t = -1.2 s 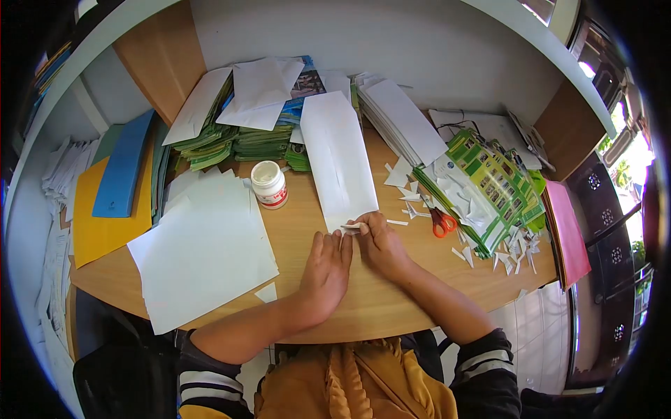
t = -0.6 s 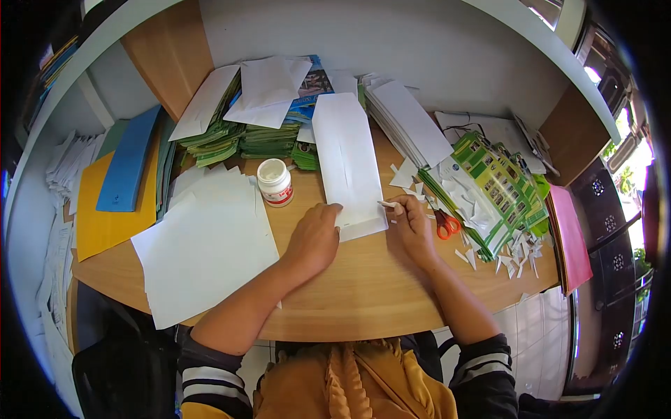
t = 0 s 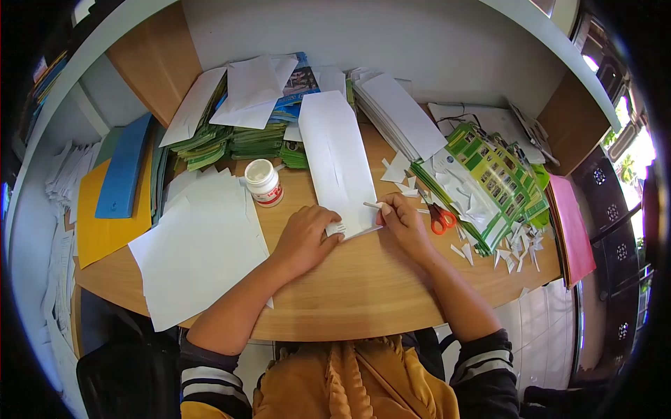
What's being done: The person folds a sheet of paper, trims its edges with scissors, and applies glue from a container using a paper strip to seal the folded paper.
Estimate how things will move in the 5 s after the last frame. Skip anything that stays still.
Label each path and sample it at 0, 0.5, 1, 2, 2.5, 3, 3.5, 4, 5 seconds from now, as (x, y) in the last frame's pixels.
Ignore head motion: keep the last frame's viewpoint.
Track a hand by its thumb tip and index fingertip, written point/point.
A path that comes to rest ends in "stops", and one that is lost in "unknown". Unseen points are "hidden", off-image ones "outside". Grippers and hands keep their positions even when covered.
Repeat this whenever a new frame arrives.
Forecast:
small white paper glue strip: (373, 205) (357, 241) (357, 243) hidden hidden hidden (378, 244) (390, 233) (380, 218)
right hand: (385, 207)/(378, 207) (369, 238)/(359, 236) (364, 246)/(356, 242) (371, 250)/(367, 244) (365, 243)/(360, 238) (382, 242)/(378, 237) (383, 249)/(381, 243) (390, 232)/(384, 235) (381, 217)/(375, 221)

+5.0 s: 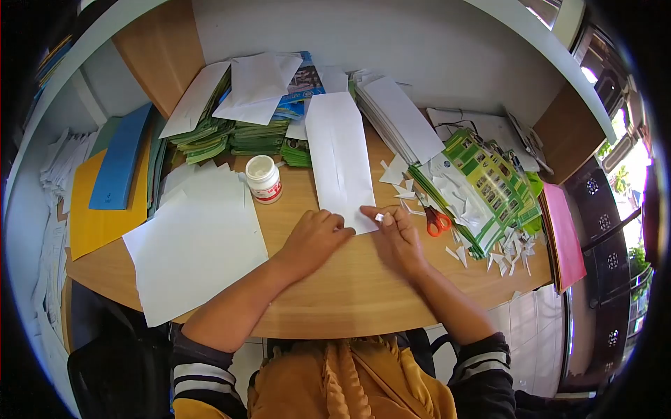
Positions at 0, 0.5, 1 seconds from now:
small white paper glue strip: (379, 218) (370, 219) (361, 222)
left hand: (341, 237)/(346, 230) (337, 247)/(343, 236) (335, 256)/(339, 242)

